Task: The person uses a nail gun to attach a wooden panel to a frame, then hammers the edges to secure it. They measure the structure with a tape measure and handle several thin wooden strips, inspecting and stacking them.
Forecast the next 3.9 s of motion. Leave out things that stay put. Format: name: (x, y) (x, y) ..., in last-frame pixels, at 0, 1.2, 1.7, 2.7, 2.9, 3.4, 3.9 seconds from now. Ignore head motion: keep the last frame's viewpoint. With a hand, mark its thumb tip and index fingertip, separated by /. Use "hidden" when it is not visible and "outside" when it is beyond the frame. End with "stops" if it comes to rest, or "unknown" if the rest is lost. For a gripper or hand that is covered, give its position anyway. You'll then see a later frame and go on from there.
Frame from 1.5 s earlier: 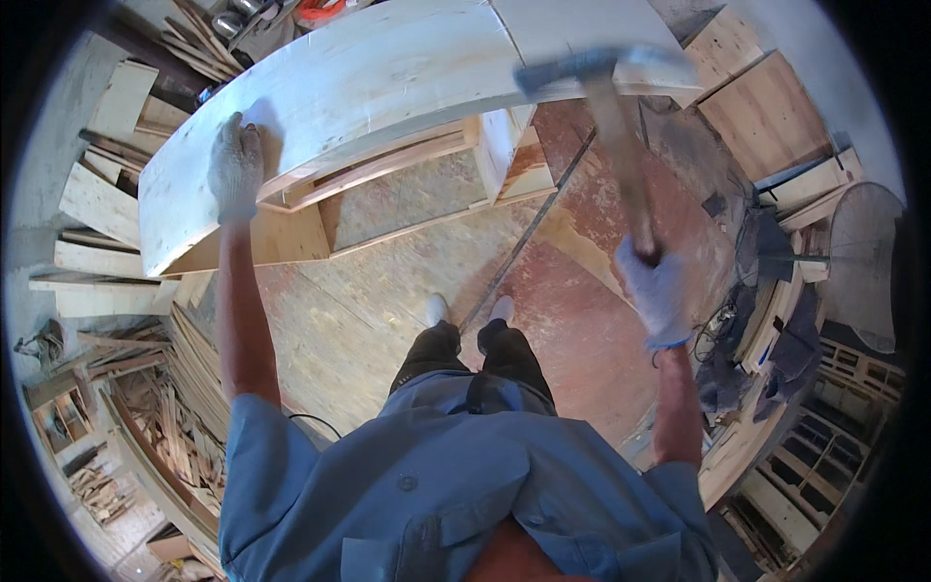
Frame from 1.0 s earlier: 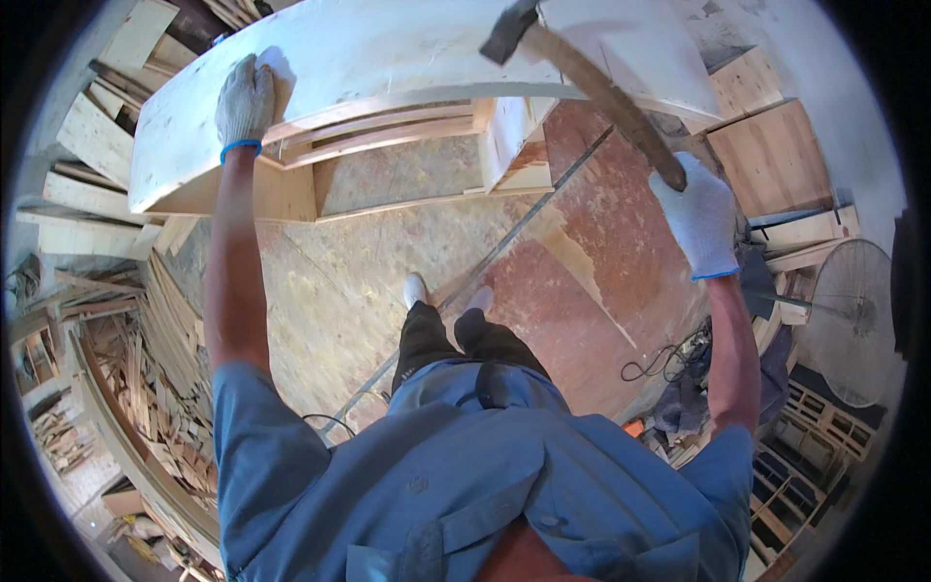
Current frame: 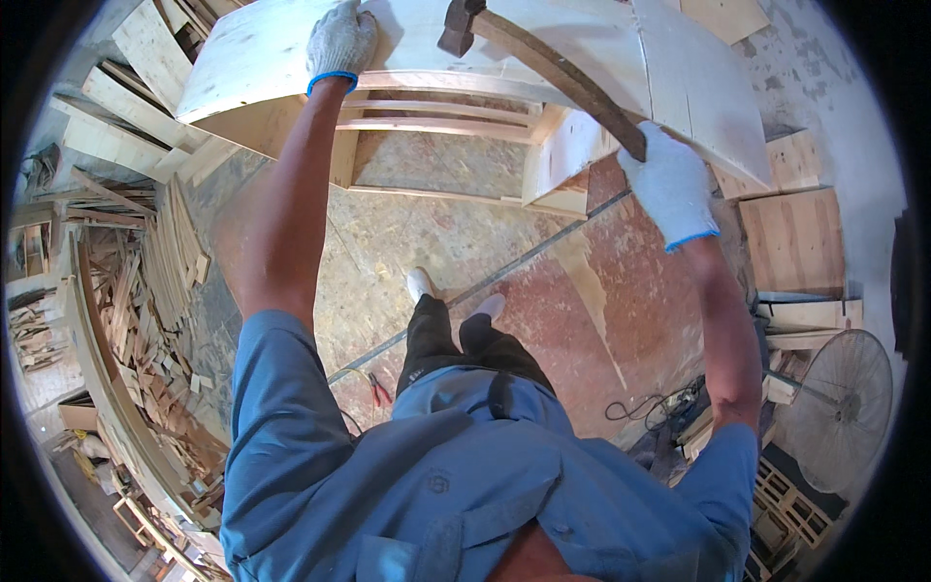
claw hammer with wooden handle: (541, 61) (379, 46) (168, 40) (156, 95) (148, 81) (129, 91) (154, 66)
left hand: (367, 16)/(358, 1) (303, 111)/(321, 102) (234, 108)/(280, 101) (246, 107)/(291, 92) (243, 110)/(288, 94) (249, 118)/(294, 97) (273, 131)/(315, 107)
right hand: (628, 148)/(642, 136) (572, 204)/(586, 210) (502, 115)/(527, 103) (433, 101)/(455, 85) (429, 101)/(450, 85) (399, 85)/(421, 69) (325, 63)/(356, 45)

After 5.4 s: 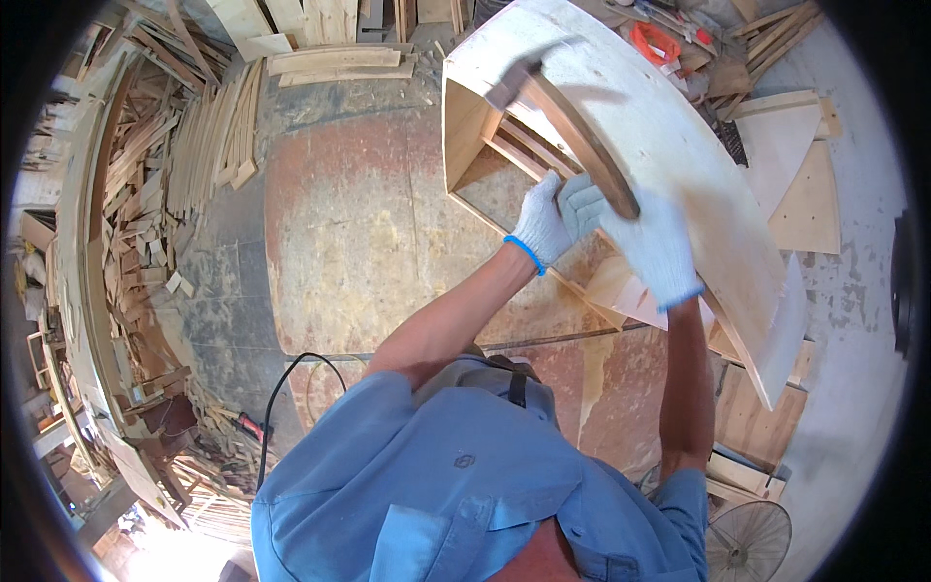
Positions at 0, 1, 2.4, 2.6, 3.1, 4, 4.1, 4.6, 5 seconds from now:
claw hammer with wooden handle: (564, 119) (530, 404) (490, 430) stops
wooden frame with curved plywood panel: (647, 153) (647, 153) (634, 184) (617, 169) (583, 224) (498, 281) (480, 287) (393, 239) (324, 342)
left hand: (549, 170)/(588, 178) (504, 263)/(506, 274) (554, 104)/(564, 116) (551, 99)/(552, 101) (494, 60)/(506, 66) (435, 24)/(455, 39) (401, 30)/(424, 43) (357, 30)/(388, 38) (221, 261)/(284, 258)
right hand: (603, 215)/(616, 204) (541, 414)/(539, 418) (756, 371)/(750, 356) (761, 372)/(756, 359) (674, 451)/(678, 437) (499, 492)/(516, 476) (484, 495)/(502, 480) (433, 499)/(458, 477) (294, 388)/(290, 379)

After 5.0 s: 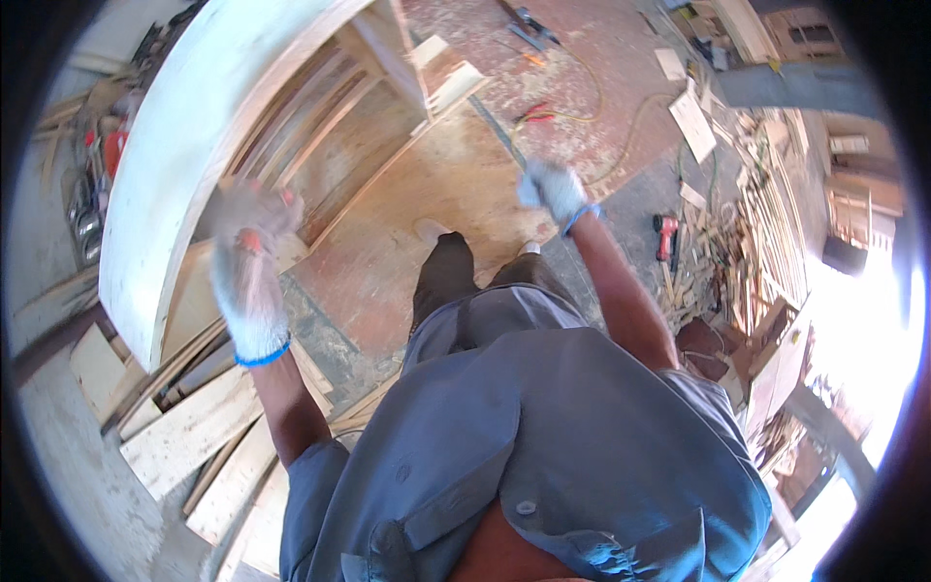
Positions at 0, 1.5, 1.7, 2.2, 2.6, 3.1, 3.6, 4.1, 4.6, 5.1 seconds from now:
yellow tape measure: hidden (796, 336) (796, 336) (772, 315) (742, 292) (681, 253) (660, 216) (619, 216) (651, 79) (525, 29)
left hand: (239, 245)/(243, 190) (685, 255)/(677, 247) (642, 247)/(634, 236) (575, 407)/(565, 409) (612, 337)/(602, 338) (683, 234)/(691, 235) (652, 209)/(655, 201) (613, 219)/(611, 214) (383, 324)/(382, 321) (490, 97)/(497, 89)
right hand: (529, 166)/(524, 177) (700, 343)/(694, 341) (752, 355)/(750, 353) (788, 325)/(788, 326) (771, 293)/(767, 292) (701, 247)/(698, 234) (663, 228)/(654, 202) (634, 229)/(606, 210) (644, 90)/(631, 78) (526, 49)/(525, 37)

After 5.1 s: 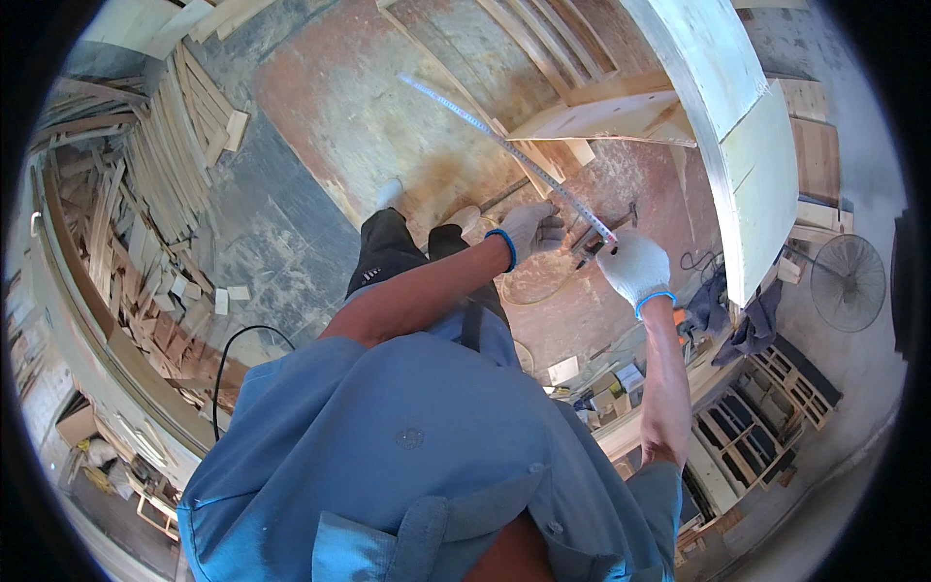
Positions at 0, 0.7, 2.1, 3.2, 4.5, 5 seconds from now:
yellow tape measure: (614, 247) (678, 255) (881, 299) hidden hidden hidden
left hand: (551, 207)/(559, 214) (579, 171)/(585, 176) (584, 138)/(582, 145) (575, 137)/(578, 144) outside outside
right hand: (607, 249)/(616, 249) (664, 251)/(674, 241) (862, 267)/(847, 209) (866, 228)/(844, 168) unknown

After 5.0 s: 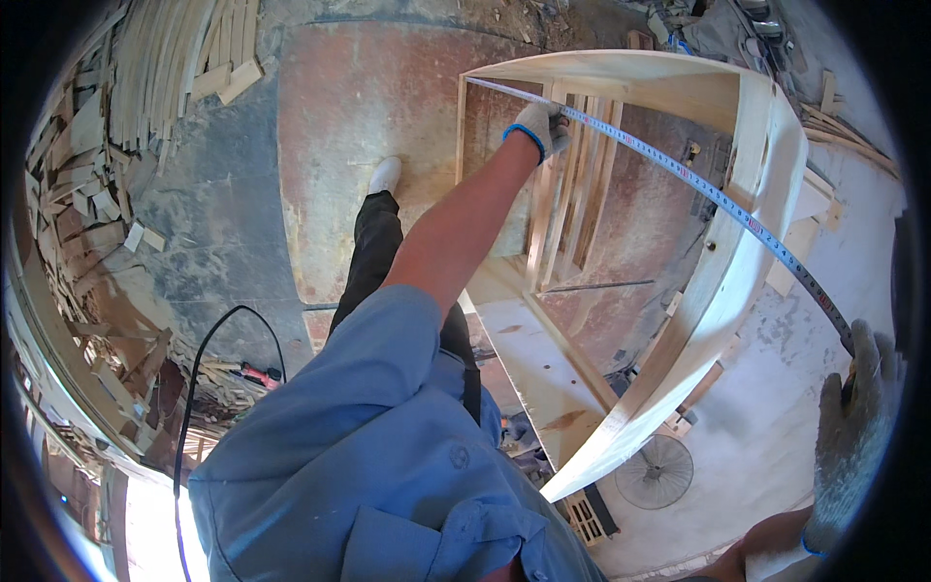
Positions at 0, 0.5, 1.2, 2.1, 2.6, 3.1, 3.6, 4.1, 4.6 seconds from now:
yellow tape measure: (851, 383) (879, 308) hidden (498, 403) (354, 451) (310, 435) (206, 440) (149, 461) (163, 480)
left hand: (555, 106)/(558, 109) (552, 90)/(555, 95) (547, 75)/(553, 80) (442, 143)/(448, 168) (404, 441)/(393, 435) (326, 426)/(316, 413) (326, 435)/(322, 425) (274, 435)/(272, 427) (259, 417)/(258, 411)
right hand: (846, 372)/(862, 330) (872, 301)/(877, 246) unknown

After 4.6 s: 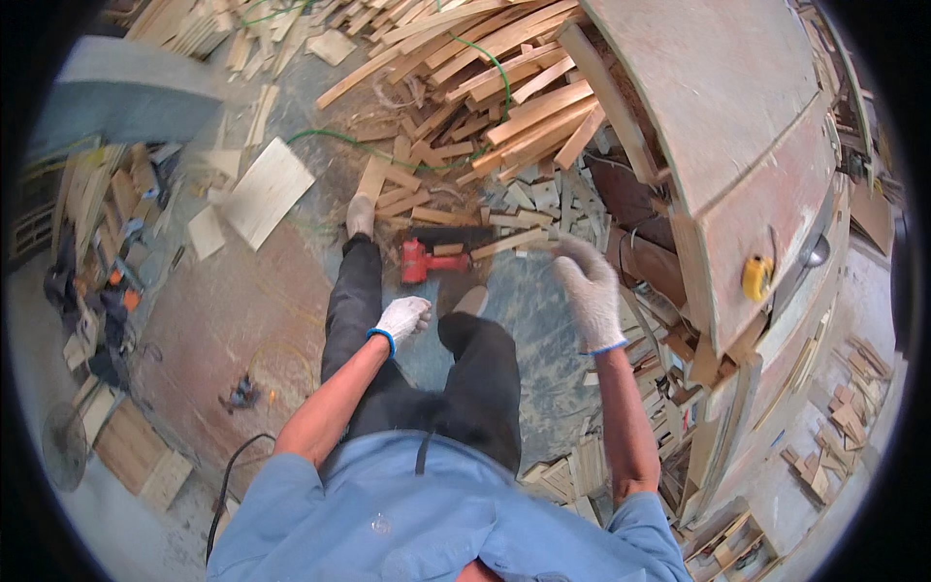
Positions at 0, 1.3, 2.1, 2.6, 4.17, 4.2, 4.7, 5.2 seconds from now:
long thin wooden strip: (538, 128) (536, 116) (487, 198) (503, 183) (479, 166) (481, 168) (482, 166) (484, 157)
thin wooden strip: (582, 135) (582, 135) (582, 135) (582, 135) (601, 112) (606, 117) (600, 125) (579, 118)
left hand: (423, 302)/(429, 308) (391, 221)/(403, 227) (447, 251)/(452, 246) (445, 242)/(453, 235) (425, 234)/(429, 239) (425, 235)/(429, 239) (426, 236)/(433, 236) (426, 232)/(432, 233)
right hand: (565, 260)/(567, 238) (485, 165)/(484, 169) (329, 356)/(338, 373) (365, 322)/(374, 345) (556, 156)/(558, 170) (554, 159)/(560, 175) (582, 168)/(573, 168) (549, 162)/(542, 164)

